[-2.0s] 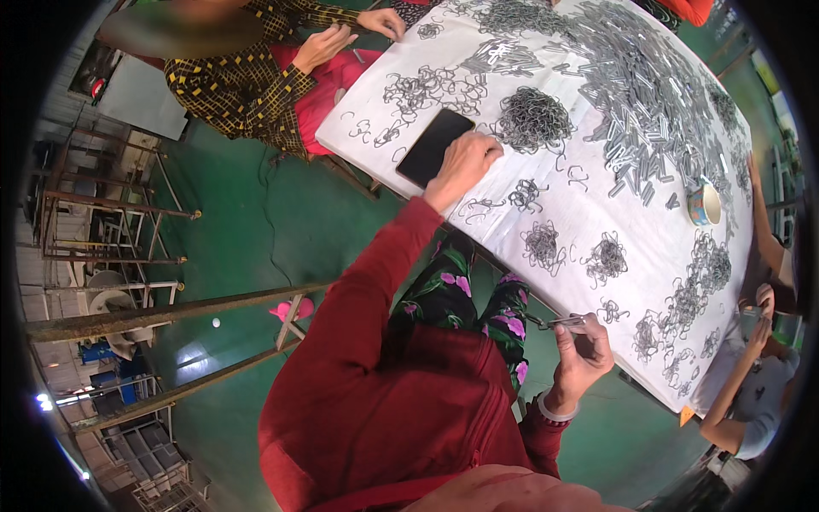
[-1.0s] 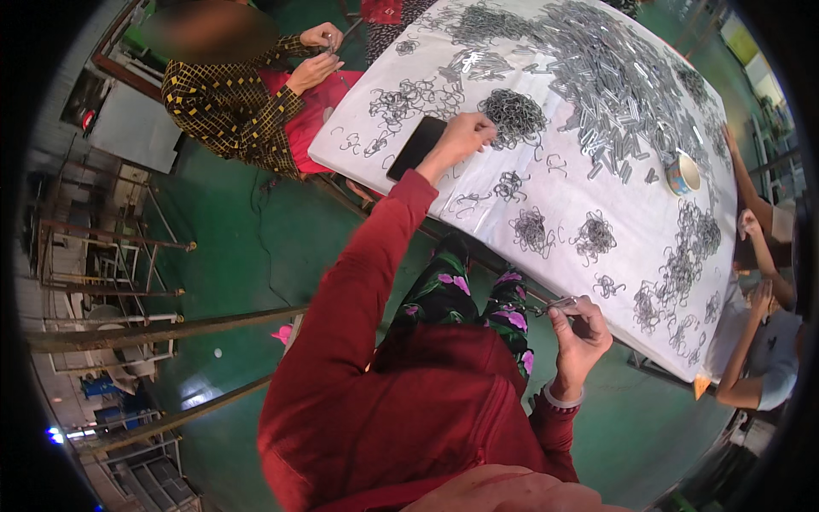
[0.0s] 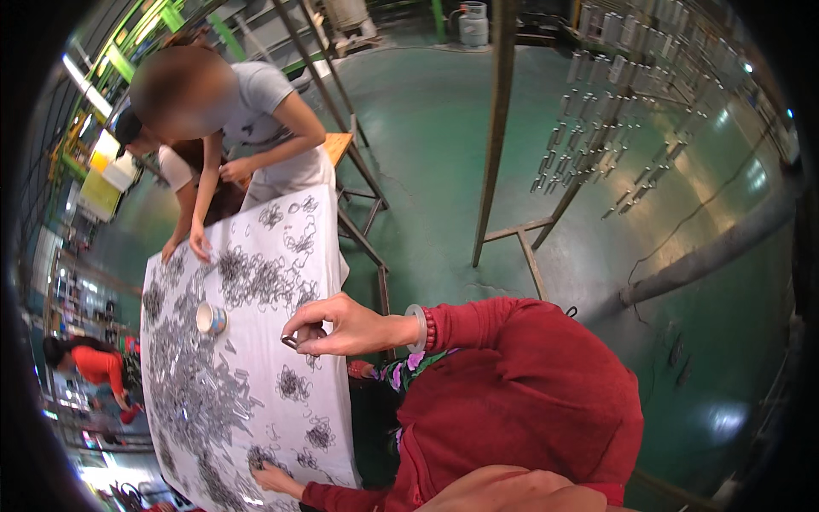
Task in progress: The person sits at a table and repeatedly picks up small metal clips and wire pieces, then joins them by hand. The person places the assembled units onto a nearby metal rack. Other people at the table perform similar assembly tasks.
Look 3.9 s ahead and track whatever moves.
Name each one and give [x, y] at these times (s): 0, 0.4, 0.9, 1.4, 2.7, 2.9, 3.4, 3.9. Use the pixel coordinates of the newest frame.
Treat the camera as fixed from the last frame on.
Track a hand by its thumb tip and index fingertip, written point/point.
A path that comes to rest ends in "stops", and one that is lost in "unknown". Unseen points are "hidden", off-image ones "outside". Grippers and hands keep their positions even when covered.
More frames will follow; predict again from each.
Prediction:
chain of metal clips and wire hooks: [292, 340] [345, 318] [344, 329] [340, 304] [351, 293] [352, 311] [347, 396] [337, 412]
left hand: [256, 463]/[251, 467] [413, 376]/[437, 347] [620, 305]/[626, 282] [612, 291]/[607, 267] [508, 272]/[475, 263] [420, 305]/[388, 303] [277, 456]/[267, 460] [275, 452]/[257, 448]
right hand: [304, 348]/[287, 335] [339, 301]/[332, 292] [341, 306]/[337, 300] [338, 299]/[335, 294] [349, 287]/[345, 284] [347, 287]/[344, 284] [341, 382]/[335, 376] [339, 415]/[333, 408]

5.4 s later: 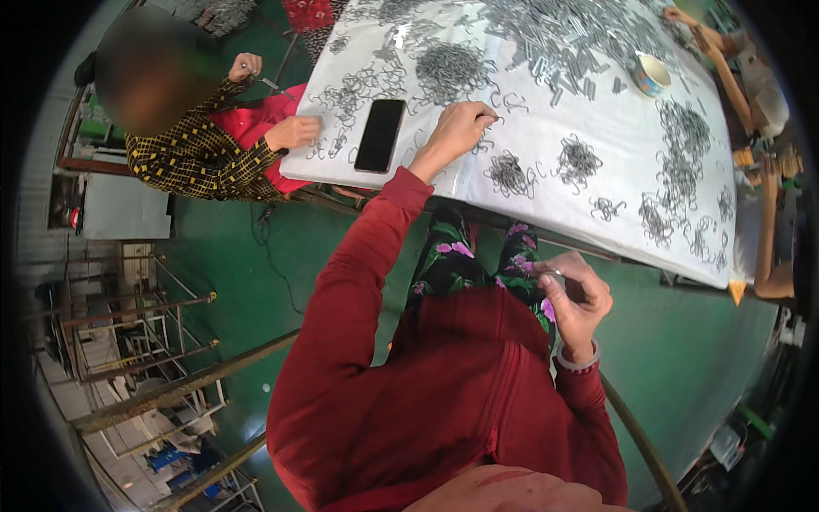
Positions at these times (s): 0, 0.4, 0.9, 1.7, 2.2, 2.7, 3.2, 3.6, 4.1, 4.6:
chain of metal clips and wire hooks: [543, 271] [514, 277] [516, 255] [518, 240] [540, 233] [538, 223] [535, 227] [531, 249] [537, 215] [527, 222]
flat slotted metal clip: hidden hidden hidden hidden hidden hidden hidden [560, 89] [545, 197] hidden
left hand: [490, 117]/[490, 112] [458, 113]/[456, 110] [460, 106]/[456, 104] [449, 99]/[449, 97] [527, 241]/[527, 230] [528, 233]/[524, 223] [530, 232]/[526, 226] [531, 250]/[529, 241] [533, 231]/[529, 223] [516, 213]/[513, 198]
right hand: [541, 276]/[548, 269] [523, 283]/[531, 280] [522, 262]/[529, 256] [518, 245]/[522, 239] [537, 241]/[542, 220] [537, 238]/[542, 217] [581, 181]/[584, 156] [555, 95]/[568, 87] [550, 201]/[551, 178] [550, 217]/[556, 199]

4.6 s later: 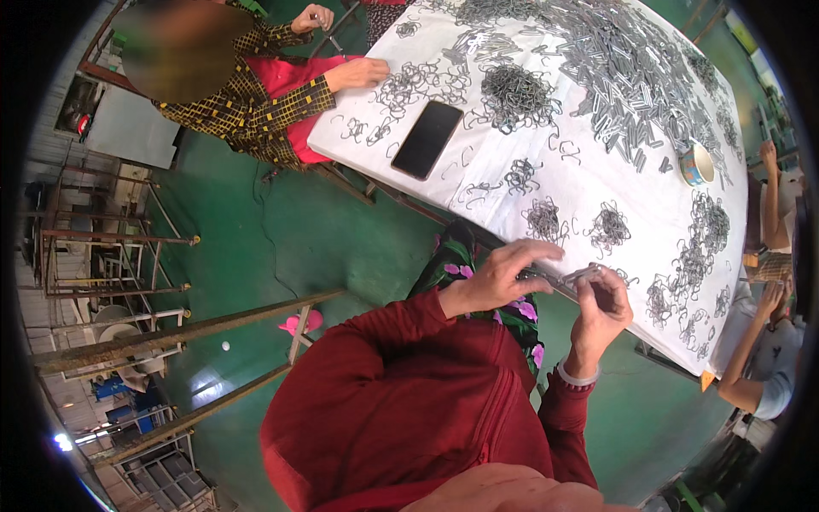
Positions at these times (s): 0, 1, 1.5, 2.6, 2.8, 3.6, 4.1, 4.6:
chain of metal clips and wire hooks: [558, 280] [561, 277] [569, 274] [554, 268] [564, 268] [559, 268] [546, 270] [589, 259]
flat slotted metal clip: hidden hidden hidden [601, 203] [576, 254] hidden hidden hidden
small wire hook: hidden hidden hidden hidden hidden hidden [544, 171] [588, 258]
left hand: [550, 268]/[553, 254] [561, 236]/[564, 231] [561, 271]/[564, 264] [544, 269]/[546, 264] [554, 273]/[557, 264] [501, 138]/[512, 123] [541, 181]/[543, 174] [576, 266]/[578, 254]
right hand: [580, 282]/[593, 268] [562, 284]/[582, 262] [555, 286]/[581, 264] [605, 208]/[606, 201] [579, 261]/[586, 253] [584, 266]/[594, 260] [572, 267]/[588, 251] [572, 265]/[597, 242]

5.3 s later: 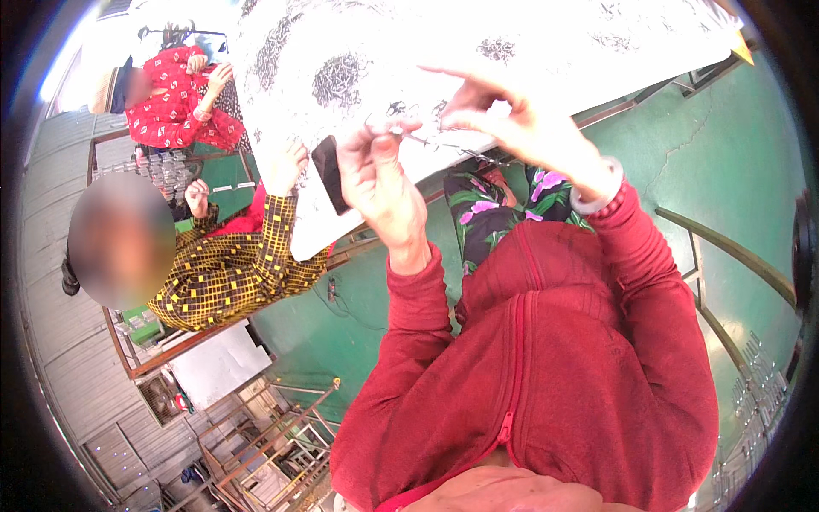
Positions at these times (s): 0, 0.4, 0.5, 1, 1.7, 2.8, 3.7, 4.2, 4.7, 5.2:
chain of metal clips and wire hooks: [448, 146] [462, 178] [479, 191] [499, 177] [525, 105] [516, 126] [453, 69] [696, 132] hidden [734, 457]
flat slotted metal clip: hidden hidden hidden [443, 16] [470, 107] hidden hidden hidden hidden hidden
left hand: [385, 140]/[376, 126] [396, 162]/[392, 163] [416, 167]/[411, 166] [450, 145]/[440, 144] [482, 136]/[476, 131] [370, 101]/[366, 100] [493, 59]/[499, 43] [714, 87]/[718, 80] [590, 113]/[591, 110] [574, 114]/[579, 110]
right hand: [457, 118]/[432, 63] outside [443, 7]/outside [450, 19]/[445, 14] [471, 99]/[460, 85] [461, 108]/[446, 101] [539, 86]/[522, 52] unknown

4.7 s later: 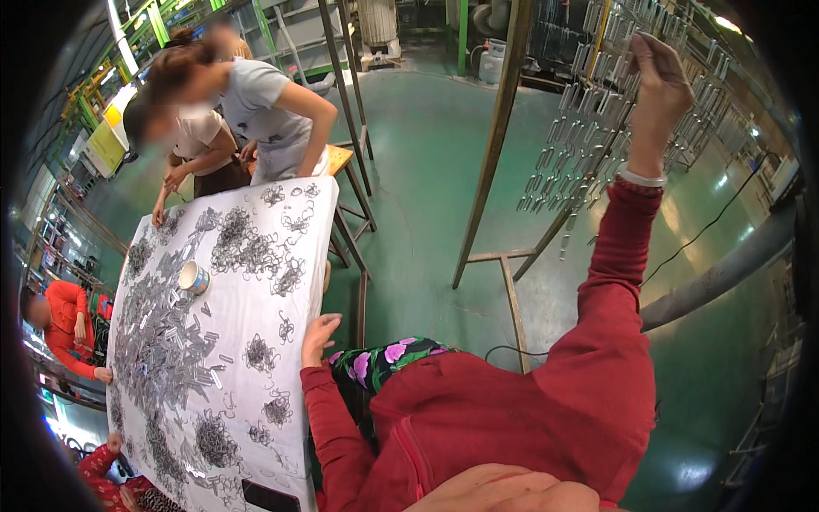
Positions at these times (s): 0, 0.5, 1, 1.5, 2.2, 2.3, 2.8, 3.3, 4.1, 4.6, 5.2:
chain of metal clips and wire hooks: [601, 154] [654, 172] [644, 184] hidden hidden hidden hidden hidden hidden hidden hidden
short chain of metal clips and wire hooks: hidden hidden hidden hidden [217, 352] [217, 352] [220, 345] [224, 342] [225, 340] [238, 401] [254, 411]
left hand: [338, 322]/[340, 319] [333, 335]/[336, 328] [330, 334]/[333, 327] [338, 346]/[340, 339] [260, 449]/[261, 450] [243, 443]/[243, 446] [236, 431]/[237, 435] [243, 426]/[239, 423] [240, 423]/[241, 423] [251, 399]/[246, 399] [275, 406]/[272, 406]
right hand: [637, 41]/[639, 34] [717, 41]/[718, 42] unknown

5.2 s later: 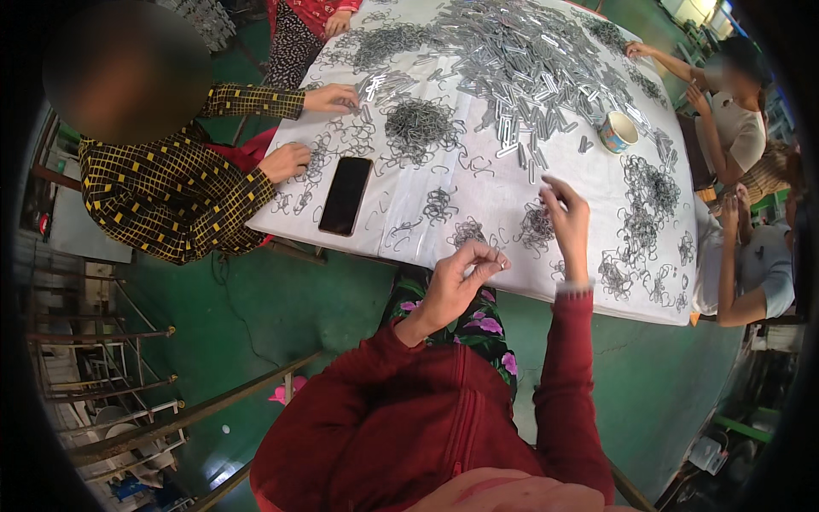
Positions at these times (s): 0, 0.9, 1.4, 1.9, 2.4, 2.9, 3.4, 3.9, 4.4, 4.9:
short chain of metal clips and wire hooks: [502, 266] [496, 278] [517, 267] [542, 259] [514, 299] [513, 293] [499, 298] [488, 307] [493, 304] [489, 297]
flat slotted metal clip: hidden [532, 151] [533, 242] hidden hidden hidden hidden hidden hidden hidden
flat slotted metal clip: hidden hidden hidden hidden hidden hidden hidden [538, 159] [509, 281] hidden
small wire hook: hidden hidden hidden hidden [471, 172] [513, 284] hidden hidden hidden hidden
left hand: [492, 266]/[492, 261] [500, 279]/[497, 271] [518, 273]/[513, 262] [470, 187]/[468, 175] [467, 180]/[464, 177] [506, 290]/[509, 282] [493, 303]/[489, 295] [483, 305]/[481, 299] [492, 308]/[489, 298] [488, 314]/[491, 291]
right hand: [542, 193]/[546, 179] [536, 152]/[537, 152] [532, 253]/[542, 234] [551, 263]/[563, 246] [524, 303]/[538, 283] [510, 303]/[532, 274] [555, 229]/[551, 201] [532, 180]/[527, 174] [505, 292]/[512, 282] [505, 300]/[516, 295]

